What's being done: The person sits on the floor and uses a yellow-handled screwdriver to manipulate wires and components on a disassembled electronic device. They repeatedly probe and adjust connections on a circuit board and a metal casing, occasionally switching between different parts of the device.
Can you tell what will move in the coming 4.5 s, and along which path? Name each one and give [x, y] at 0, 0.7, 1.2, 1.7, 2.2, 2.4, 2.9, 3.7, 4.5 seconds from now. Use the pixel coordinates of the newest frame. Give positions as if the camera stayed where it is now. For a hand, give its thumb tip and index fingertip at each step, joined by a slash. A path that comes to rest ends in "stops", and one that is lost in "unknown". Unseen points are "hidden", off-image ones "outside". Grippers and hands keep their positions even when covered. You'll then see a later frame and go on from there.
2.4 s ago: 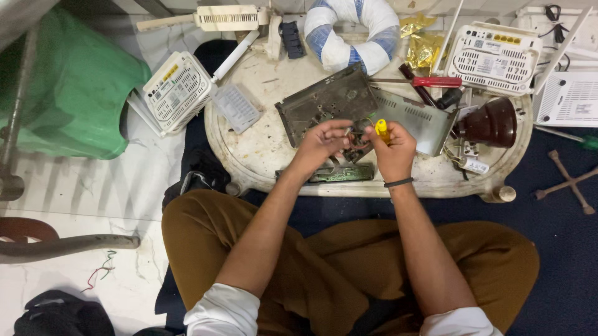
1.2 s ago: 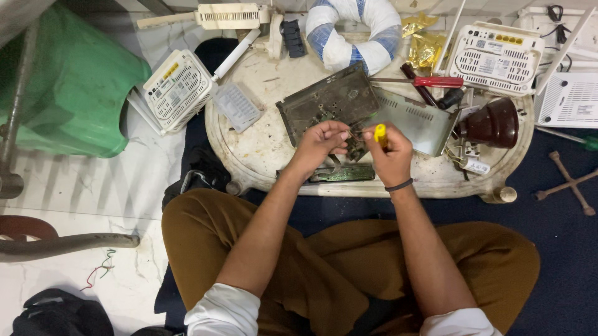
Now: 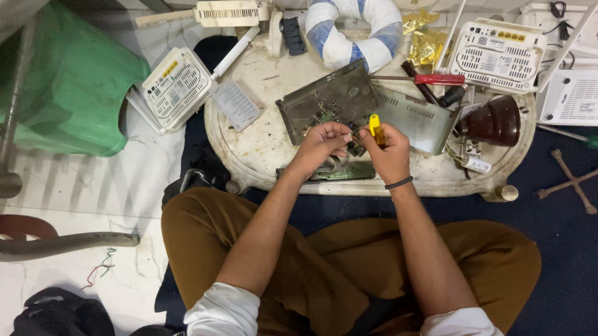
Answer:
yellow-handled screwdriver: [377, 133] [378, 136] [398, 135] [394, 136] [393, 136] [394, 137] [393, 138] [392, 139] [394, 132]
right hand: [362, 133]/[364, 133] [364, 134]/[372, 124] [384, 125]/[373, 125] [382, 126]/[373, 131] [383, 125]/[374, 131] [384, 125]/[372, 132] [381, 126]/[371, 132] [380, 128]/[370, 135] [387, 121]/[374, 133]

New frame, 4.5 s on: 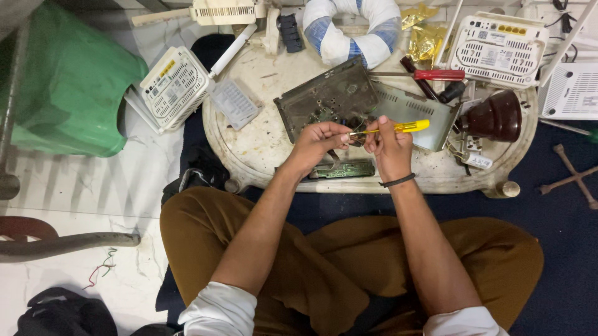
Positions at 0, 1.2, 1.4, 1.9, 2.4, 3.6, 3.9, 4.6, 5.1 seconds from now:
yellow-handled screwdriver: [392, 129] [392, 129] [406, 128] [396, 134] [393, 132] [393, 131] [393, 131] [394, 127] [390, 126]
right hand: [385, 118]/[372, 129] [398, 115]/[389, 125] [410, 117]/[393, 130] [388, 126]/[378, 126] [382, 123]/[375, 126] [384, 122]/[373, 126] [383, 122]/[374, 126] [386, 119]/[374, 128] [389, 114]/[377, 126]

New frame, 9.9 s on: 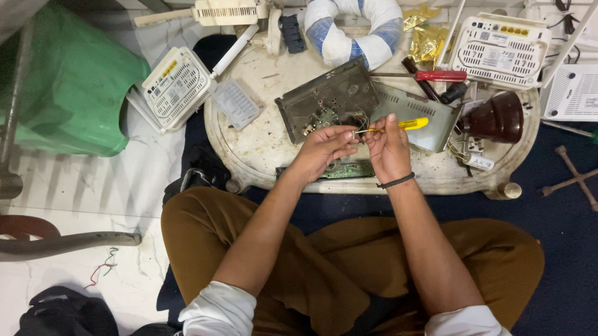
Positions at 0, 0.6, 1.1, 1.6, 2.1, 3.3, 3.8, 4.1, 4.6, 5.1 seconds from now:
yellow-handled screwdriver: [392, 127] [388, 129] [382, 130] [401, 126] [381, 132] [379, 132] [388, 127] [383, 129] [416, 128] [397, 134]
right hand: [393, 116]/[382, 127] [393, 118]/[381, 129] [389, 117]/[378, 130] [413, 113]/[398, 124] [356, 133]/[361, 130] [360, 140]/[359, 139] [366, 130]/[365, 128] [360, 136]/[360, 132] [417, 120]/[390, 117] [381, 126]/[373, 130]

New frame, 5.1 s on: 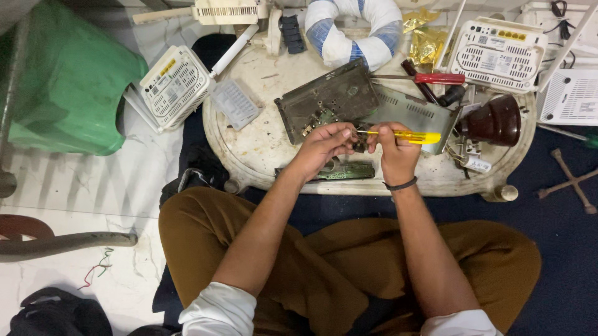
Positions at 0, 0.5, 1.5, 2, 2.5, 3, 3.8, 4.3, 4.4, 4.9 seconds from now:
yellow-handled screwdriver: [399, 135] [395, 138] [397, 133] [393, 132] [385, 133] [390, 132] [407, 129] [422, 135] [422, 135] [379, 146]
right hand: [383, 127]/[375, 131] [376, 128]/[372, 130] [383, 124]/[375, 136] [385, 122]/[377, 138] [381, 122]/[375, 132] [398, 118]/[385, 130] [414, 117]/[397, 129] [424, 124]/[401, 138] [421, 125]/[402, 138] [361, 134]/[368, 129]

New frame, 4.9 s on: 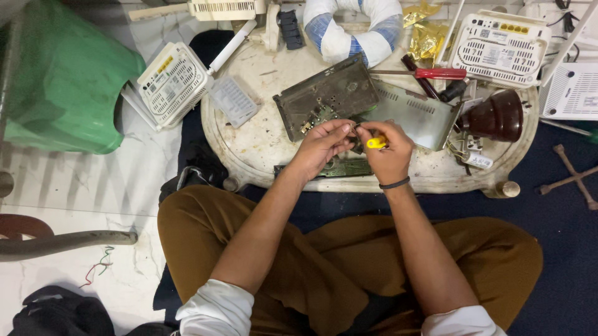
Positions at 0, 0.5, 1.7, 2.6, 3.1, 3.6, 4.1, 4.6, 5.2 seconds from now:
yellow-handled screwdriver: [377, 143] [373, 138] [375, 126] [397, 133] [387, 140] [382, 142] [381, 142] [375, 151] [369, 156]
wire bundle with small circuit board: [357, 136] [355, 135] [354, 134] [358, 133] [355, 133] [354, 134] [355, 133] [356, 125] [357, 123]
right hand: [360, 130]/[366, 125] [355, 133]/[359, 129] [357, 132]/[358, 132] [380, 125]/[374, 127] [367, 130]/[366, 128] [363, 133]/[365, 128] [363, 133]/[363, 128] [355, 139]/[360, 133] [351, 141]/[355, 135]

